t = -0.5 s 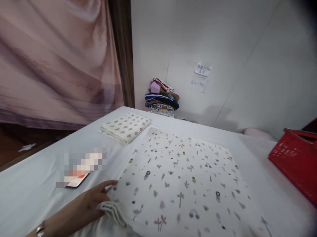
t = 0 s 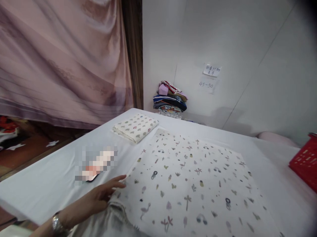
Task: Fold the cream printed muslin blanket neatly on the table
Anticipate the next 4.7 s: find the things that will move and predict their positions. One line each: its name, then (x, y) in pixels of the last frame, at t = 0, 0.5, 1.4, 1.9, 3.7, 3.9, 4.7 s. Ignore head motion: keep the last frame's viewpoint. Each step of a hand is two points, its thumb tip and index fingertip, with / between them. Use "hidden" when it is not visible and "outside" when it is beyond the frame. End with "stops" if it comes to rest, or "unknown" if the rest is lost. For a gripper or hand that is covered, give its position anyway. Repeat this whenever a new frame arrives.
cream printed muslin blanket: (191, 179) (189, 181) (191, 170) (189, 176) hidden (184, 176) (185, 167)
left hand: (106, 209)/(126, 188) (128, 184)/(124, 178) (128, 194)/(131, 182) (132, 195)/(138, 179) unknown

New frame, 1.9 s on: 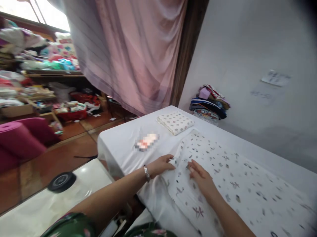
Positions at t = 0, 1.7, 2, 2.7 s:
cream printed muslin blanket: (230, 179) hidden (210, 184) (215, 174)

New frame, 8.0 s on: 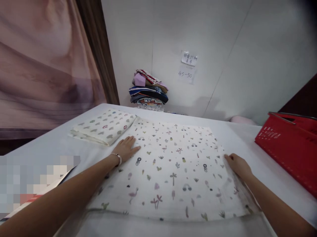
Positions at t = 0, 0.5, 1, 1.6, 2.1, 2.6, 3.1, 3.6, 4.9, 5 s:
cream printed muslin blanket: (169, 163) (170, 163) (171, 162) (171, 162) (171, 162) (173, 164) (166, 161) (164, 161) stops
left hand: (140, 146)/(135, 138) (146, 141)/(141, 133) (151, 140)/(149, 133) (154, 215)/(156, 204) (152, 187)/(154, 183) (151, 209)/(155, 201) (153, 211)/(156, 204) (152, 213)/(156, 203) stops
right hand: (225, 155)/(228, 160) (219, 148)/(221, 147) (204, 146)/(205, 141) (201, 220)/(193, 209) (202, 194)/(194, 188) (200, 212)/(192, 205) (230, 198)/(218, 187) (250, 192)/(235, 180) (256, 194)/(260, 198) (257, 193)/(263, 198)

